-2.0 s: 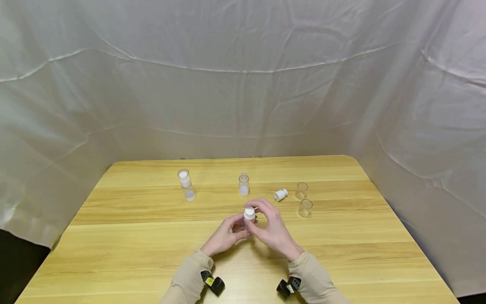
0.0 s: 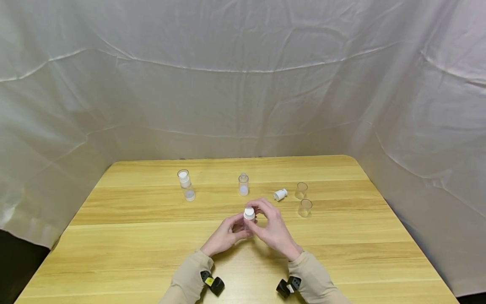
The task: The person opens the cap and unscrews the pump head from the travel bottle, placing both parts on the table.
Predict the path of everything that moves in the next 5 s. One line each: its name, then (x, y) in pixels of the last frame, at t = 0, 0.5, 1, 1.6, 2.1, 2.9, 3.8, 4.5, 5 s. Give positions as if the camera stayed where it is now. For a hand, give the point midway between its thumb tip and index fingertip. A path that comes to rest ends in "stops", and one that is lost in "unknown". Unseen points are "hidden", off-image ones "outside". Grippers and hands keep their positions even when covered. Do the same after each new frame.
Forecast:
white pump head: (249, 214) (250, 214) (249, 214) (250, 214) (249, 214) (249, 213) (249, 214) (255, 204) (259, 201)
right hand: (247, 214) (246, 214) (247, 214) (247, 214) (247, 214) (246, 214) (248, 215) (256, 204) (260, 200)

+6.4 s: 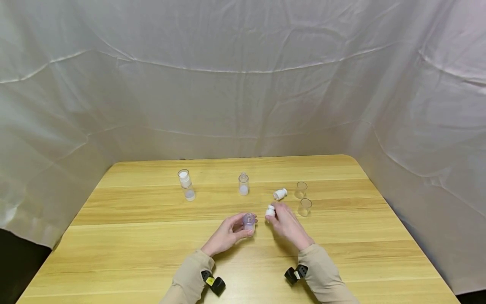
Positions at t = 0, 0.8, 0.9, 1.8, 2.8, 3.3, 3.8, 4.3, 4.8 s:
right hand: (269, 215) (270, 219) (270, 219) (273, 220) (276, 213) (276, 208) (276, 211) (275, 217) (274, 220)

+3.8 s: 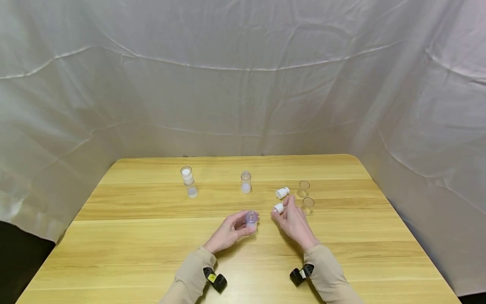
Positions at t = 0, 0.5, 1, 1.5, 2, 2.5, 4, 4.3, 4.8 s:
clear travel bottle: (251, 221) (252, 221) (251, 219) (247, 201) (247, 193) stops
left hand: (258, 222) (258, 222) (257, 219) (249, 201) (249, 194) (246, 194) (187, 183) (190, 184) (193, 186)

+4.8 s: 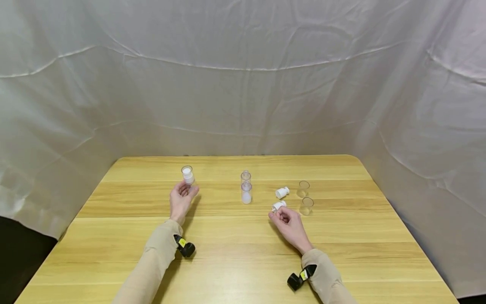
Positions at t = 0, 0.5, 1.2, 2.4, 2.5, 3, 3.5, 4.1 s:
clear travel bottle: (191, 188) (191, 188) (224, 210) (250, 223) stops
white pump head: (188, 176) (189, 176) (223, 198) (251, 210) stops
clear plastic cap: (187, 172) (188, 172) (223, 195) (251, 208) (251, 208) (250, 208) (250, 208) (258, 197)
left hand: (194, 184) (198, 185) (230, 208) (258, 221) stops
right hand: (275, 218) (275, 218) (274, 219) (251, 211) (250, 212) (250, 210) (250, 210) (257, 201)

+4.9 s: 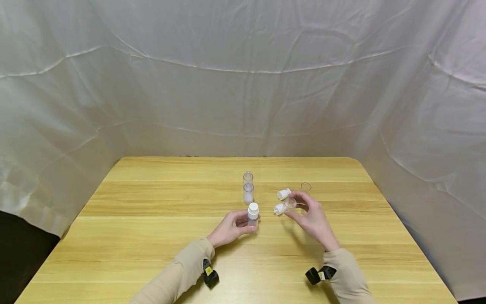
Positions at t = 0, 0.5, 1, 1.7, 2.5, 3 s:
clear plastic cap: (290, 203) (307, 211) (315, 218) stops
right hand: (289, 205) (304, 212) (312, 218) (314, 213) (254, 208) (250, 210)

